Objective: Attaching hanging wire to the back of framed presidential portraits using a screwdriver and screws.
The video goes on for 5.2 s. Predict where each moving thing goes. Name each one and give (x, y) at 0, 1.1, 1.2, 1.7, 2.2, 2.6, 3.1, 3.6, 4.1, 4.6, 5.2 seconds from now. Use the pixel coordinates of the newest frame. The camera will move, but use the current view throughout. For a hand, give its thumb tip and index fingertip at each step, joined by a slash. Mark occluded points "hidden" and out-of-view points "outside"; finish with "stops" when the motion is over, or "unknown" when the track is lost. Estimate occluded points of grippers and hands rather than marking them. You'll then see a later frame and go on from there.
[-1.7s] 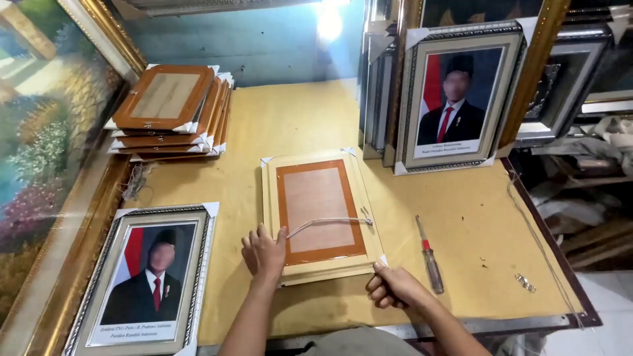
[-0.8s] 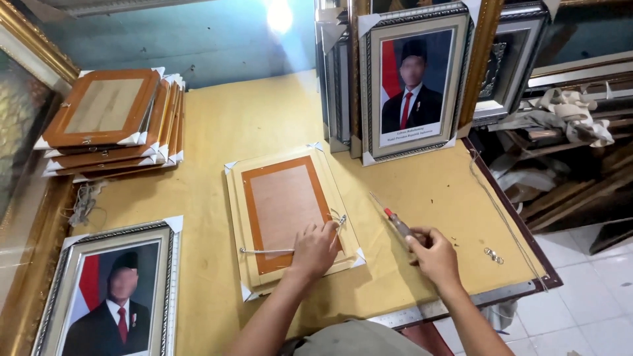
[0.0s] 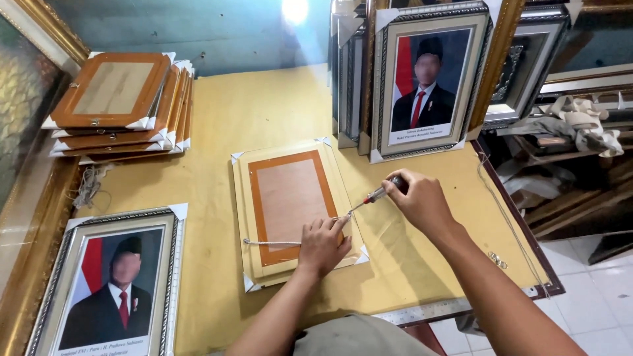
screwdriver with red collar: (376, 195) (362, 191) (362, 191) (361, 190) (363, 191) (361, 189) (362, 190) (363, 194) (361, 196) (367, 192) (366, 190)
left hand: (349, 239)/(347, 218) (348, 240)/(348, 219) (349, 240)/(348, 220) (347, 238)/(346, 219) (338, 234)/(343, 221) stops
right hand: (385, 184)/(388, 181) (368, 189)/(362, 184) (372, 191)/(360, 187) (346, 170)/(373, 167) (365, 190)/(360, 181) (347, 175)/(355, 162) (371, 187)/(361, 179) (347, 184)/(367, 163) (372, 187)/(364, 196) (365, 174)/(370, 173) (366, 211)/(356, 153)

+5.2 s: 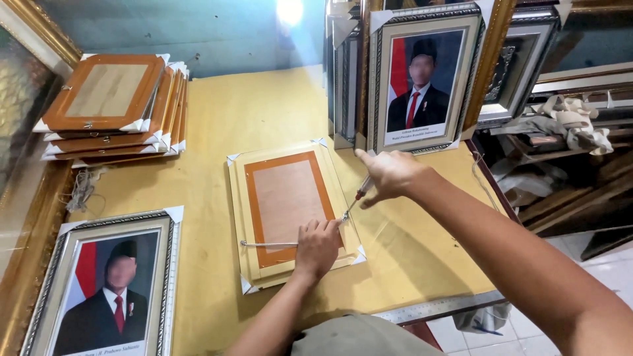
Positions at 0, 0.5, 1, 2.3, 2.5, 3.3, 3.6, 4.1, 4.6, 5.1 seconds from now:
right hand: (364, 209)/(353, 152) (375, 185)/(365, 186) (369, 166)/(376, 169) (383, 194)/(342, 164) (355, 169)/(373, 174) (349, 172)/(375, 177) (372, 187)/(361, 167) (359, 170)/(369, 173) (380, 185)/(342, 183) (368, 183)/(363, 166)

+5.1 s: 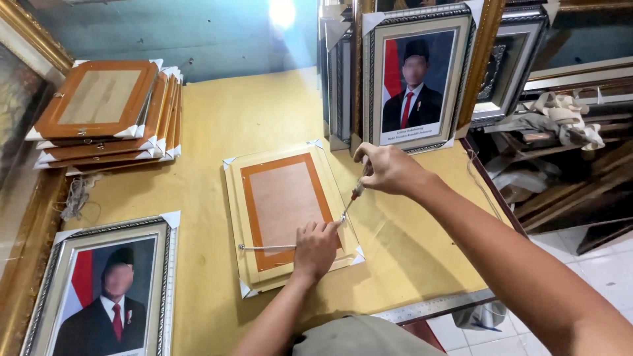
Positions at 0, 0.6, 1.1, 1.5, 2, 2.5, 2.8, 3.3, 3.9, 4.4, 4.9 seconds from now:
right hand: (364, 183)/(359, 166) (361, 169)/(368, 171) (380, 179)/(339, 172) (355, 178)/(358, 159) (352, 204)/(345, 149) (371, 189)/(352, 188) (348, 201)/(350, 151) (373, 185)/(349, 191) (362, 187)/(357, 169) (334, 178)/(359, 175) (362, 187)/(348, 197)

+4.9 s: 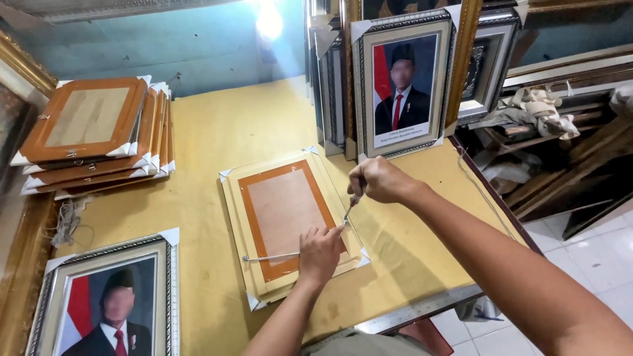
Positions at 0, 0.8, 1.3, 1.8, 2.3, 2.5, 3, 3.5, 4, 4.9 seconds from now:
screwdriver with red collar: (355, 197) (357, 196) (354, 201) (363, 196) (356, 198) (359, 194) (368, 191) (370, 223) (363, 229) (363, 229)
cream picture frame with orange-taped backing and wire: (292, 223) (291, 222) (291, 223) (292, 223) (291, 222) (291, 222) (292, 222) (293, 222) (297, 218) (302, 215)
left hand: (338, 238)/(342, 231) (338, 236)/(342, 230) (337, 237)/(342, 230) (338, 236)/(342, 229) (337, 236)/(343, 230) (338, 236)/(343, 230) (337, 236)/(343, 231) (336, 236)/(345, 228) (336, 233)/(346, 226) (341, 238)/(353, 222)
right hand: (367, 189)/(354, 200) (367, 188)/(354, 199) (350, 192)/(356, 180) (356, 196)/(367, 165) (371, 190)/(359, 199) (359, 209)/(350, 153) (380, 191)/(379, 186) (376, 240)/(382, 238) (349, 218)/(347, 215) (470, 220)/(466, 214)

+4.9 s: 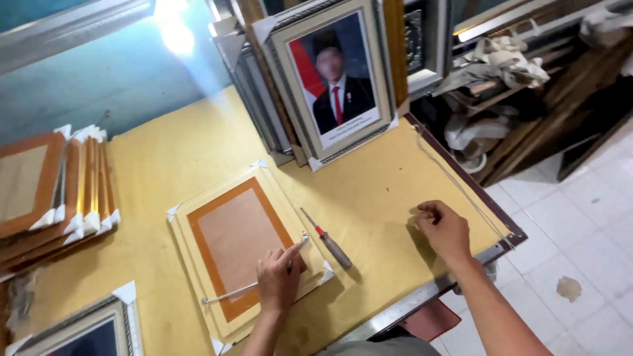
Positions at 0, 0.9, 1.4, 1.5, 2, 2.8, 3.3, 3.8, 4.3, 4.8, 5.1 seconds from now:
screwdriver with red collar: (328, 242) (328, 242) (328, 242) (327, 240) (288, 236) (196, 280) (194, 284) (192, 287) (178, 294) (183, 290) (182, 289)
cream picture frame with orange-taped backing and wire: (245, 251) (254, 240) (251, 249) (249, 252) (236, 259) (212, 269) (213, 269) (216, 266) (217, 267) (230, 259) (223, 264)
left hand: (294, 264)/(303, 245) (299, 252)/(307, 244) (299, 266)/(285, 242) (275, 278)/(258, 257) (207, 332)/(192, 313) (200, 339)/(187, 320) (201, 338)/(186, 320) (205, 337)/(189, 319) (206, 337)/(190, 321) (193, 310)/(186, 318) (188, 318)/(179, 321)
right hand: (423, 219)/(419, 212) (435, 219)/(433, 210) (362, 243)/(361, 237) (337, 261)/(343, 245) (284, 268)/(284, 256) (150, 306)/(149, 295) (146, 310)/(151, 296) (150, 307)/(159, 300) (138, 316)/(133, 327) (148, 317)/(154, 300) (145, 322)/(144, 314)

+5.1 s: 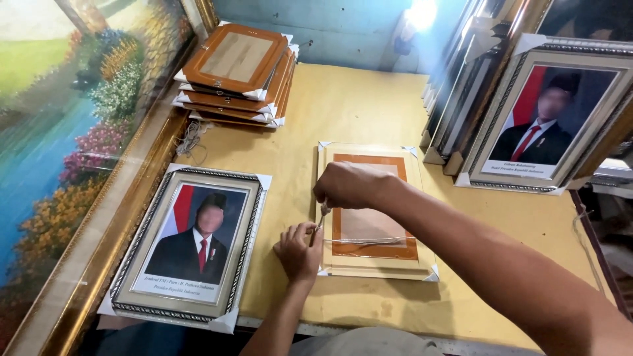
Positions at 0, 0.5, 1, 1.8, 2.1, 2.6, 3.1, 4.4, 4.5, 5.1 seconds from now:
right hand: (328, 210)/(325, 204) (346, 186)/(347, 185) (336, 203)/(330, 216) (335, 198)/(337, 200) (335, 212)/(307, 175) (325, 206)/(322, 203) (321, 209)/(318, 184) (328, 216)/(294, 186) (306, 204)/(329, 190) (344, 206)/(303, 179)

